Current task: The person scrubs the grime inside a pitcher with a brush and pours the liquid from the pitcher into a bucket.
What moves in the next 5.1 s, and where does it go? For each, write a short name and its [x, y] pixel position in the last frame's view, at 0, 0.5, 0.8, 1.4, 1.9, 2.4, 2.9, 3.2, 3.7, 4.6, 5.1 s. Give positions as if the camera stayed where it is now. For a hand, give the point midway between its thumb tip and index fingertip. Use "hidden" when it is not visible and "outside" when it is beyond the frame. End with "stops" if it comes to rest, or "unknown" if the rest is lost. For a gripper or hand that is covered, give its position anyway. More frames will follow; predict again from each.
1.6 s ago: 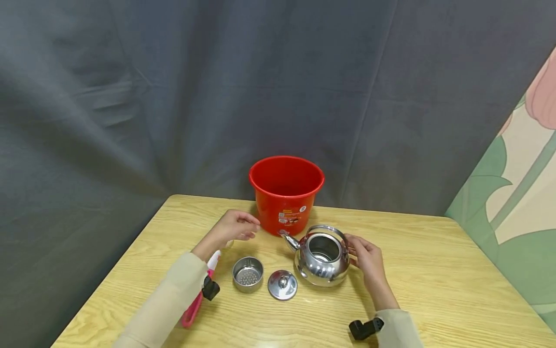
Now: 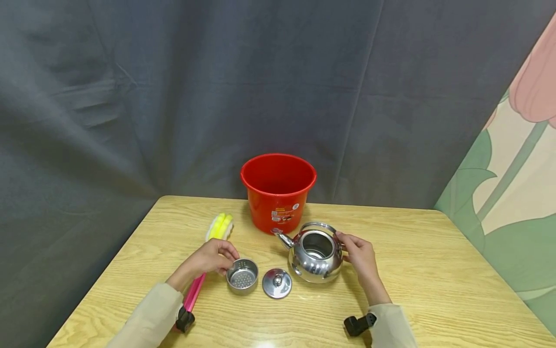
round metal strainer basket: [242, 276] [244, 275] [248, 268] [263, 257] [281, 254] [296, 250] [308, 247] [314, 244] [318, 243] stops
left hand: [241, 263] [242, 262] [245, 256] [260, 245] [277, 241] [293, 237] [304, 235] [309, 233] [312, 233] stops

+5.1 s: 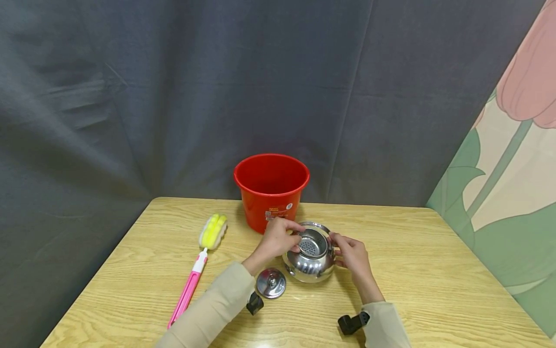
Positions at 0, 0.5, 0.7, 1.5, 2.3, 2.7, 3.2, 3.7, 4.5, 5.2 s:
left hand: [309, 235] [309, 236] [309, 236] [309, 238] [299, 236] [288, 241] [287, 259] [285, 282] [283, 285] [286, 287]

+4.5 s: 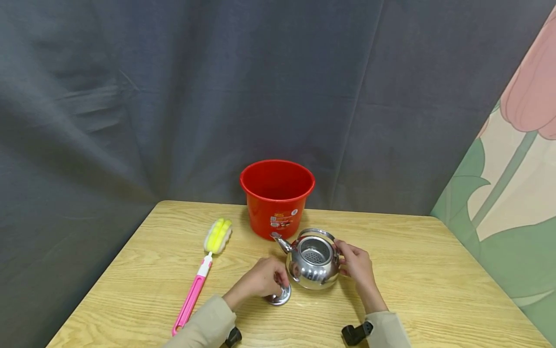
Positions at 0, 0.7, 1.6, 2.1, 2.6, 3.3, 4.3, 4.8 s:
round steel lid with knob: [277, 291] [281, 292] [280, 288] [285, 286] [292, 276] [301, 261] [312, 249] [316, 251]
left hand: [287, 291] [290, 293] [289, 289] [295, 287] [301, 276] [310, 260] [323, 248] [328, 248]

